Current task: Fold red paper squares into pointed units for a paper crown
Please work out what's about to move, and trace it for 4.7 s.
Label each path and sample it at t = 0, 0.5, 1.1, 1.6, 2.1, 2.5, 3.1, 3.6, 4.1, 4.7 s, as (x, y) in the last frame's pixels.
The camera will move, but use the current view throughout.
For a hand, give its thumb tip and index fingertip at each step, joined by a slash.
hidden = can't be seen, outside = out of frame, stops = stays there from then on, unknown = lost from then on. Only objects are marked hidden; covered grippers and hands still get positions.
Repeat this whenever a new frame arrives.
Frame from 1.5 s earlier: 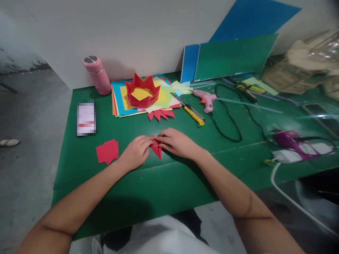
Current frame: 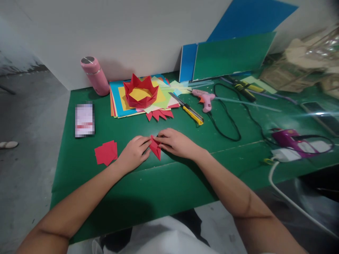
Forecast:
left hand: (151, 148)/(154, 143) (151, 148)/(155, 143) (148, 147)/(153, 144) (151, 148)/(157, 144) (152, 149)/(157, 144) (151, 150)/(157, 144) (150, 148)/(156, 143) (149, 147)/(155, 144) (147, 143)/(147, 143) (149, 142)/(145, 146)

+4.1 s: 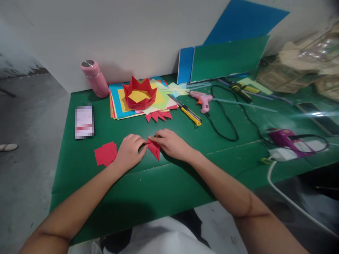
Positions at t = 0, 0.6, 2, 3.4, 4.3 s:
left hand: (147, 144)/(146, 144) (148, 143)/(145, 147) (153, 149)/(152, 147) (157, 151)/(156, 146) (154, 148)/(153, 145)
right hand: (157, 141)/(148, 139) (155, 142)/(149, 139) (157, 141)/(155, 140) (156, 139)/(157, 141) (156, 141)/(156, 142)

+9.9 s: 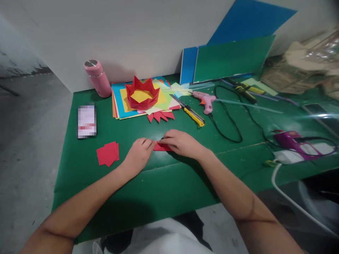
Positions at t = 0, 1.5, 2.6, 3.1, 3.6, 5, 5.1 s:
red folded paper piece: (160, 147) (156, 143) (155, 143) (155, 143) (155, 143) (160, 140) (160, 141)
left hand: (152, 148)/(156, 142) (155, 146)/(151, 147) (152, 143)/(151, 145) (151, 143)/(150, 144) (152, 143)/(152, 144) (156, 152)/(159, 145) (156, 152)/(159, 147)
right hand: (166, 142)/(158, 143) (158, 147)/(158, 149) (157, 144)/(159, 146) (157, 144)/(159, 146) (157, 143)/(158, 144) (161, 143)/(155, 139) (162, 143)/(157, 137)

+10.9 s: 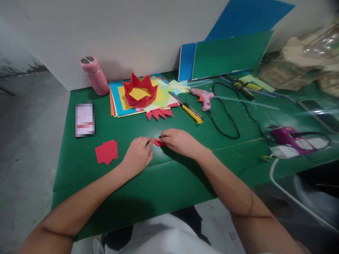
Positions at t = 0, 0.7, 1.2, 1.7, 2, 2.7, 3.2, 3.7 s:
left hand: (153, 149)/(156, 142) (152, 145)/(149, 145) (152, 143)/(150, 144) (151, 142)/(149, 145) (151, 142)/(148, 144) (150, 142)/(145, 145) (148, 141)/(146, 143) (148, 141)/(148, 142)
right hand: (163, 141)/(158, 142) (156, 147)/(154, 147) (154, 143)/(156, 145) stops

